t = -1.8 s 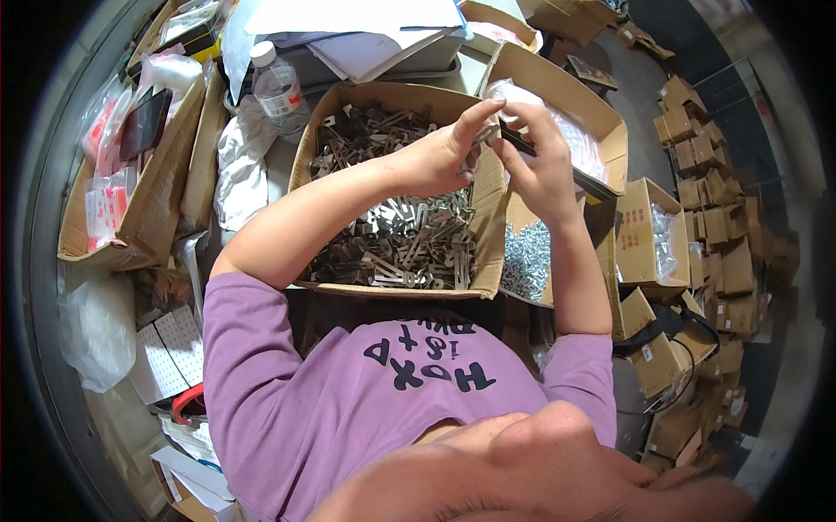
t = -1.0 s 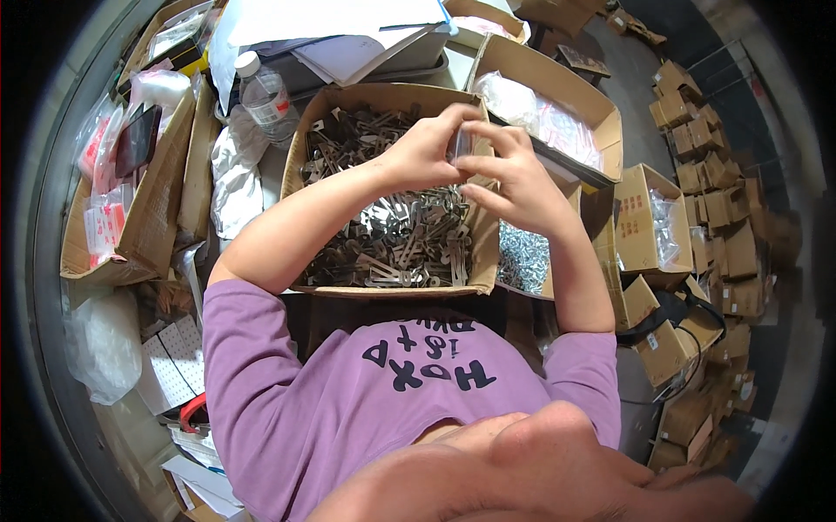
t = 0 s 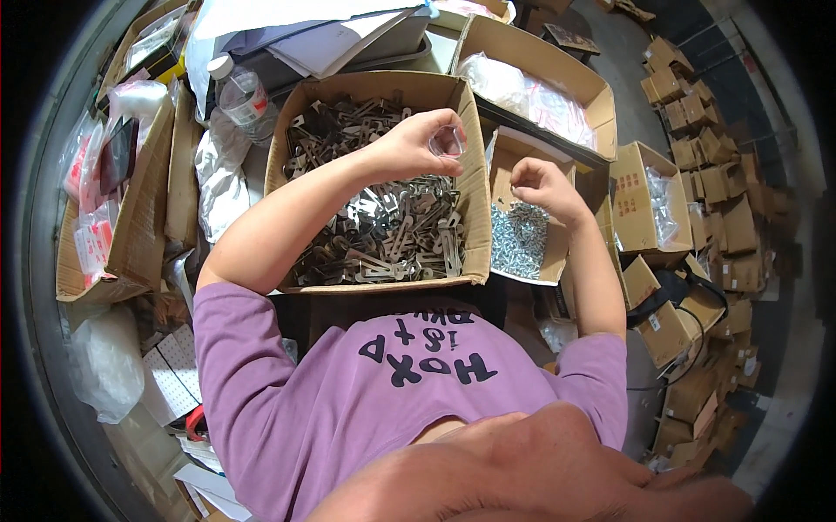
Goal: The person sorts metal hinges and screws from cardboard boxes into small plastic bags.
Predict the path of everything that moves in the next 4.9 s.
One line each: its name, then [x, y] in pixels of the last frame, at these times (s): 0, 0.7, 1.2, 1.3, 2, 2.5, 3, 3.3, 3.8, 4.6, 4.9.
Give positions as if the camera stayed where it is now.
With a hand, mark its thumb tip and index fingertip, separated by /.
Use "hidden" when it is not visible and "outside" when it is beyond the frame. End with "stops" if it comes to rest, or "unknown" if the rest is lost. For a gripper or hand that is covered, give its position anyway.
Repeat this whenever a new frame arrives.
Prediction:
small clear zip bag: [445, 142] [446, 140] [442, 134] [439, 134] [437, 123] [441, 124] [443, 127] [518, 125] hidden hidden hidden
small clear zip bag: hidden hidden hidden hidden hidden hidden hidden hidden hidden [474, 132] [473, 150]
left hand: [461, 173]/[460, 146] [464, 172]/[461, 145] [458, 165]/[456, 138] [456, 164]/[455, 137] [455, 151]/[455, 122] [448, 112]/[452, 106] [440, 102]/[439, 105] [435, 95]/[435, 93] [444, 114]/[442, 101] [460, 126]/[464, 108] [462, 131]/[471, 124]
right hand: [514, 193]/[514, 184] [532, 90]/[532, 83] [468, 83]/[464, 83] [470, 87]/[465, 84] [465, 91]/[457, 83] [462, 123]/[466, 116] [461, 119]/[467, 120] [556, 108]/[559, 114] [589, 112]/[591, 107] [490, 114]/[490, 109] [476, 125]/[475, 123]

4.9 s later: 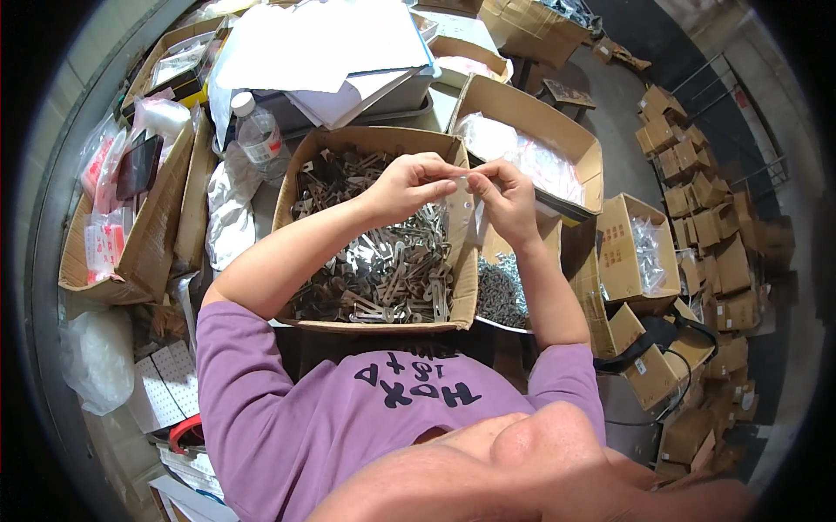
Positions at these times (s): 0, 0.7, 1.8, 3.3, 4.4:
small clear zip bag: [464, 204] [443, 189] [438, 190] [417, 140] [423, 163]
left hand: [455, 186]/[464, 180] [439, 192]/[433, 183] [440, 202]/[451, 167] [426, 156]/[416, 132] [438, 182]/[434, 161]
right hand: [468, 181]/[467, 179] [453, 205]/[453, 188] [445, 222]/[442, 198] [449, 207]/[446, 199] [458, 194]/[460, 193]

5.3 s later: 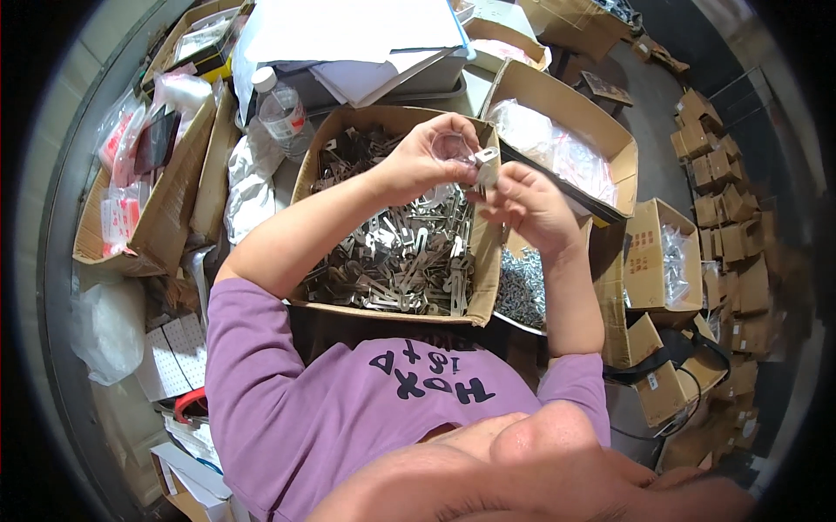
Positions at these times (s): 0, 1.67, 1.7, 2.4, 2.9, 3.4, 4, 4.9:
small clear zip bag: [452, 150] [462, 178] [462, 178] [466, 191] [469, 191] [471, 186] [465, 176] [463, 168]
small silver screws: hidden [515, 223] [515, 223] [532, 203] [546, 199] hidden hidden hidden
left hand: [471, 171]/[472, 142] [480, 204]/[480, 182] [480, 205]/[480, 182] [482, 217]/[483, 193] [483, 220]/[485, 194] [485, 215]/[487, 190] [479, 204]/[480, 180] [479, 196]/[480, 171]
right hand: [504, 176]/[493, 175] [517, 227]/[519, 222] [518, 227]/[519, 222] [538, 204]/[541, 206] [548, 198]/[557, 200] [511, 126]/[508, 117] [502, 129]/[497, 123] [504, 133]/[501, 129]

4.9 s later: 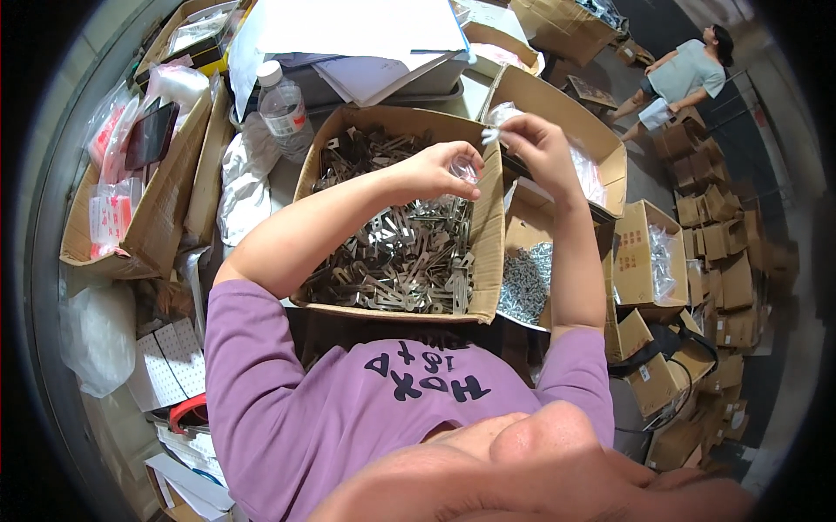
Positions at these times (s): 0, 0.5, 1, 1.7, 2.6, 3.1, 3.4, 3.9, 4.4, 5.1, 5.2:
small clear zip bag: [462, 170] [471, 176] [468, 188] [679, 214] hidden hidden hidden hidden hidden hidden hidden
small clear zip bag: hidden hidden hidden hidden [568, 125] [466, 187] [455, 168] [468, 160] [466, 161] [452, 143] [453, 143]
small white plastic pieces: [490, 134] [482, 160] hidden hidden hidden hidden hidden hidden hidden hidden hidden
left hand: [478, 198]/[478, 173] [479, 168]/[480, 157] [476, 160]/[474, 162] [477, 163]/[480, 153] [478, 162]/[478, 166] [475, 168]/[484, 167] [470, 144]/[467, 149] [471, 162]/[467, 156] [469, 171]/[479, 135] [458, 163]/[455, 135] [459, 163]/[455, 134]
right hand: [502, 137]/[499, 132] [493, 173]/[493, 168] [485, 175]/[490, 173] [686, 206]/[683, 215] [572, 151]/[565, 134] [500, 230]/[482, 218] [503, 206]/[496, 191] [502, 184]/[498, 163] [471, 198]/[470, 170] [458, 250]/[454, 249] [446, 255]/[445, 253]

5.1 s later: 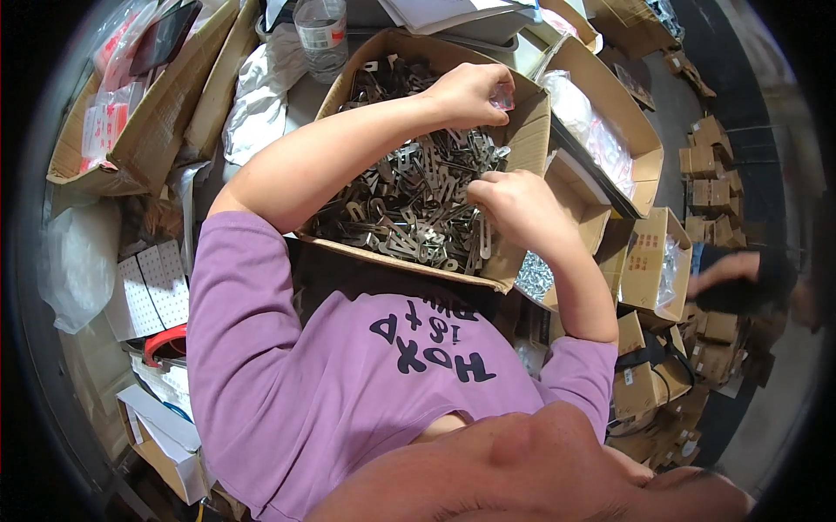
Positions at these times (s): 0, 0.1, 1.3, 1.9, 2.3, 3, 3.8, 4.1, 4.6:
small clear zip bag: [502, 97] [503, 97] [518, 131] [513, 151] [512, 131] [515, 134] [513, 132] [511, 125] [513, 118]
flat metal hinges: [485, 232] [471, 238] [550, 165] [515, 151] hidden hidden hidden hidden hidden
left hand: [504, 118]/[506, 89] [504, 118]/[507, 88] [531, 163]/[532, 140] [529, 176]/[533, 146] [521, 156]/[529, 136] [521, 161]/[529, 140] [524, 162]/[531, 139] [521, 155]/[527, 132] [525, 149]/[529, 124]
right hand: [485, 208]/[480, 206] [471, 210]/[470, 208] [557, 134]/[562, 131] [522, 151]/[523, 147] [559, 188]/[556, 178] [544, 220]/[544, 214] [547, 103]/[539, 91] [540, 101]/[536, 97] [559, 89]/[559, 82]

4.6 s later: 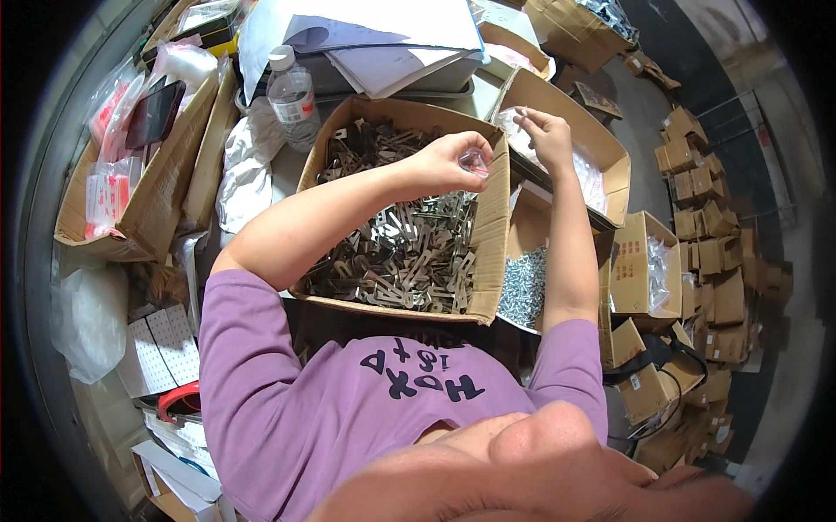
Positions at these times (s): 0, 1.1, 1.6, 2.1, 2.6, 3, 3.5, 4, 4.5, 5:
small clear zip bag: [473, 162] [477, 180] [536, 172] hidden hidden hidden hidden hidden hidden hidden
small clear zip bag: hidden hidden hidden hidden hidden [586, 157] [482, 124] [473, 147] [475, 155] [477, 161]
left hand: [488, 188]/[489, 164] [484, 161]/[483, 162] [484, 151]/[483, 141] [482, 162]/[481, 149] [481, 169]/[481, 157] [488, 182]/[484, 167] [477, 131]/[478, 133] [468, 117]/[468, 118] [474, 150]/[469, 141] [475, 168]/[494, 131]
right hand: [516, 123]/[516, 116] [490, 170]/[495, 169] [563, 169]/[567, 178] [617, 180]/[617, 177] [569, 188]/[576, 185] [588, 148]/[592, 164] [508, 152]/[510, 151] [523, 154]/[524, 151] [501, 173]/[501, 155] [472, 202]/[473, 175]

